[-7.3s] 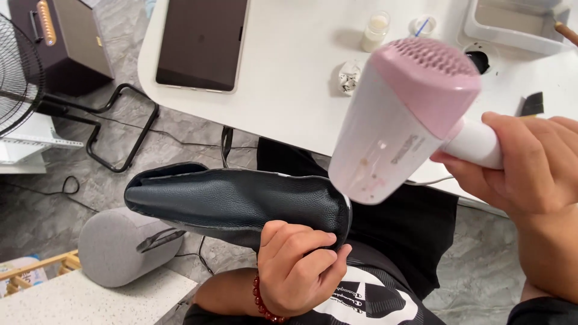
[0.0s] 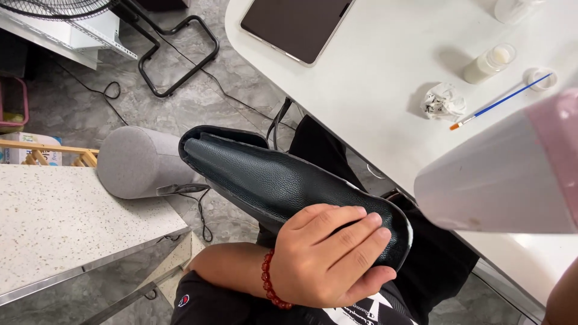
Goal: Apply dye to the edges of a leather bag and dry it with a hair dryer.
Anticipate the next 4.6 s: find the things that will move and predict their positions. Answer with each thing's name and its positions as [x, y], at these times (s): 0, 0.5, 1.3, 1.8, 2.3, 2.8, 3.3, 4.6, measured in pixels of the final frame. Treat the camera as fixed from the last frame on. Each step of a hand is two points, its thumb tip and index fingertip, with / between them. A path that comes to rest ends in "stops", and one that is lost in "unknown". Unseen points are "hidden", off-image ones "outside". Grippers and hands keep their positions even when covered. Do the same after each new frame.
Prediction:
dark leather bag: [289, 188] [295, 193] [299, 201] [300, 168] [321, 162] [316, 153] [313, 152] [380, 210]
pink and white hair dryer: hidden hidden [450, 173] [496, 149] [552, 119] [523, 93] [486, 39] hidden
left hand: [395, 269]/[383, 228] [403, 276]/[381, 228] [415, 288]/[400, 247] [393, 257]/[385, 233] [382, 234]/[383, 224] [343, 195]/[329, 169] [235, 85]/[238, 74] [256, 183]/[291, 105]

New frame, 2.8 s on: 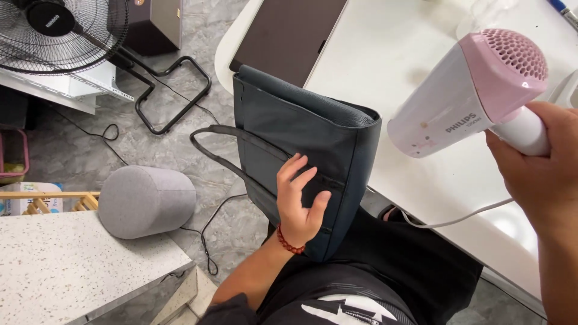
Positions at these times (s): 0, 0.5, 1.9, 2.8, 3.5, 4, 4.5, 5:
dark leather bag: [303, 153] [301, 157] [356, 195] [377, 215] [491, 252] [432, 241] [423, 212] [420, 204]
pink and white hair dryer: [470, 95] [438, 52] hidden outside outside outside outside outside
left hand: [326, 187]/[313, 165] [228, 96]/[231, 88] [247, 168]/[277, 107] [294, 197]/[284, 149] [424, 222]/[464, 176] [320, 164]/[344, 162] [336, 186]/[348, 137] [337, 181]/[346, 120]
right hand: [482, 124]/[515, 107] [450, 101]/[484, 95] unknown

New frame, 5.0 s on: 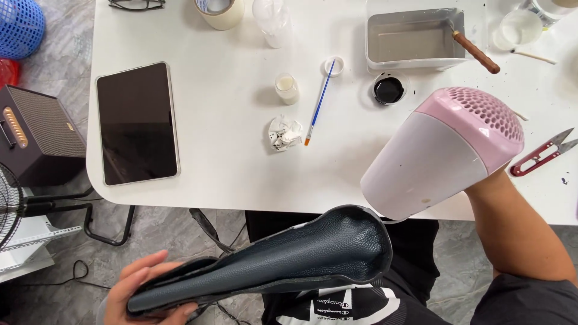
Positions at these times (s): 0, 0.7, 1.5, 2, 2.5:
pink and white hair dryer: [443, 153] [437, 141] [455, 152] [461, 155] [452, 165]
left hand: [194, 303]/[159, 269] [150, 191]/[183, 166] [270, 143]/[264, 150] [248, 202]/[237, 198] [241, 222]/[241, 216]
right hand: [447, 130]/[460, 103] [408, 146]/[438, 99] unknown

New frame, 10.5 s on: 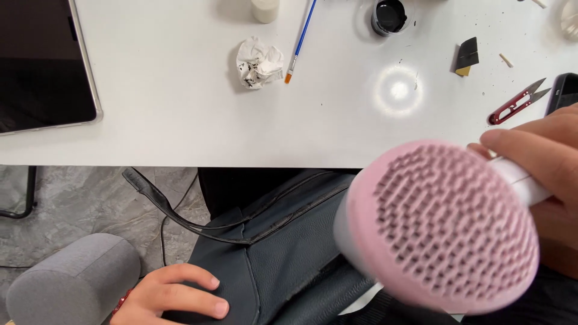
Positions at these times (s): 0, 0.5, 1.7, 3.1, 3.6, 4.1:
dark leather bag: [280, 262] [289, 263] [302, 264] [314, 239] [316, 235] [313, 241]
pink and white hair dryer: hidden hidden [432, 152] hidden hidden [542, 114]
left hand: outside outside outside [158, 301]/[181, 281] [158, 294]/[184, 270] [154, 303]/[179, 282]

